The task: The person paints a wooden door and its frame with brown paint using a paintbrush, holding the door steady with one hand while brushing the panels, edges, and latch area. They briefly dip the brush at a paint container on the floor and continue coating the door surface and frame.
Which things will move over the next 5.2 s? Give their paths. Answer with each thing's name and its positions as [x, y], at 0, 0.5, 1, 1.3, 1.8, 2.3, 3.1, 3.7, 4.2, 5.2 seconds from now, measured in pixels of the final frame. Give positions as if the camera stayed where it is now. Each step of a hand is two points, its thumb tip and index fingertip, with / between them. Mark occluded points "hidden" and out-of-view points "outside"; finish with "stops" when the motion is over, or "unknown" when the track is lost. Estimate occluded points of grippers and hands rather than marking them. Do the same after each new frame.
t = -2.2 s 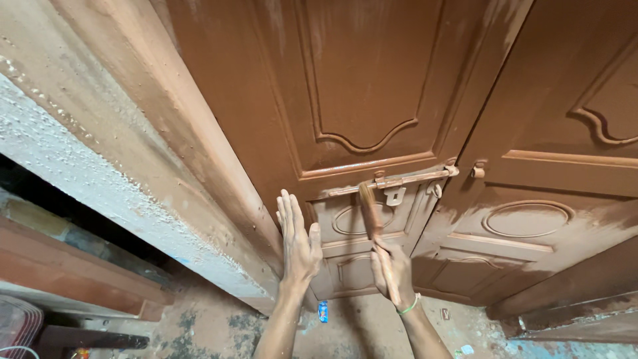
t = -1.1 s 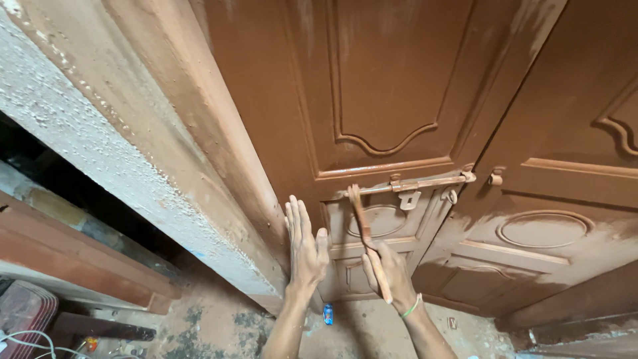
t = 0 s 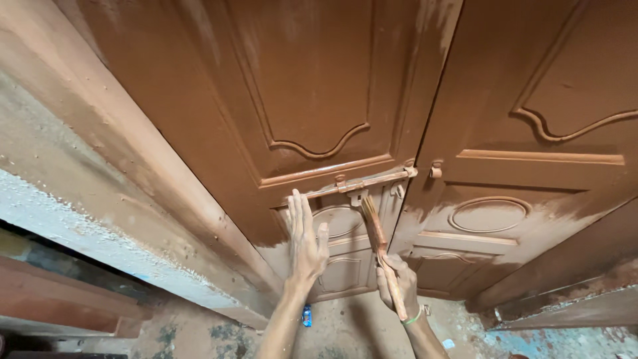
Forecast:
wooden-handled paintbrush: [381, 250] [371, 247] [389, 223] [372, 239] [444, 213] [410, 210] [413, 230] [426, 222] [422, 233] [404, 219]
left hand: [325, 224]/[300, 193] [329, 223]/[304, 194] [329, 223]/[303, 195] [331, 224]/[307, 195] [337, 222]/[313, 193] [345, 219]/[325, 189] [359, 219]/[340, 190] [364, 215]/[343, 187] [361, 208]/[342, 183] [349, 208]/[341, 182]
right hand: [377, 264]/[383, 252] [364, 255]/[371, 247] [384, 242]/[394, 230] [371, 253]/[377, 240] [433, 225]/[439, 213] [406, 228]/[411, 214] [408, 241]/[409, 231] [425, 236]/[427, 223] [423, 240]/[424, 228] [406, 225]/[407, 215]

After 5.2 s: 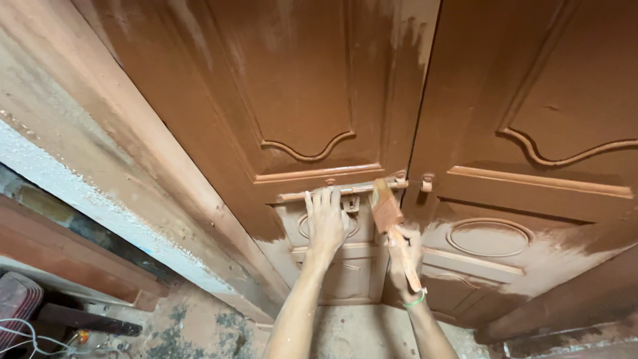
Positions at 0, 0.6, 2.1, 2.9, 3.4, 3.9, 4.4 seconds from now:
wooden-handled paintbrush: [394, 230] [424, 225] [442, 230] [389, 242] [388, 236] [375, 265] [391, 255]
right hand: [394, 237]/[398, 227] [417, 236]/[426, 224] [430, 248]/[439, 236] [381, 255]/[389, 242] [385, 253]/[390, 236] [370, 266]/[373, 258] [395, 264]/[396, 253]

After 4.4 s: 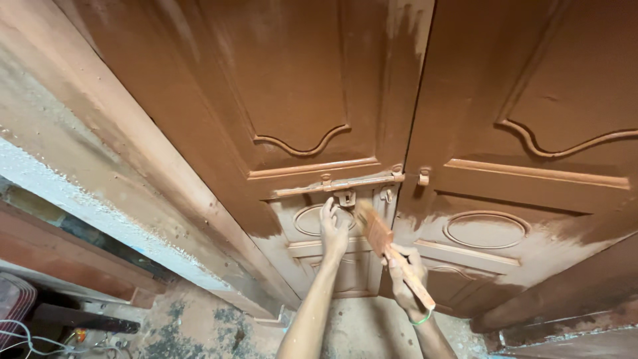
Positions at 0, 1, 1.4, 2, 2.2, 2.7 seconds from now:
wooden-handled paintbrush: [388, 249] [374, 223] [367, 224] [360, 228] [366, 233] [377, 225]
left hand: [350, 213]/[330, 188] [326, 210]/[342, 201] [324, 211]/[336, 200] stops
right hand: [392, 258]/[393, 247] [375, 236]/[373, 226] [370, 237]/[369, 228] [362, 238]/[362, 232] [368, 238]/[365, 234] [378, 236]/[379, 228]

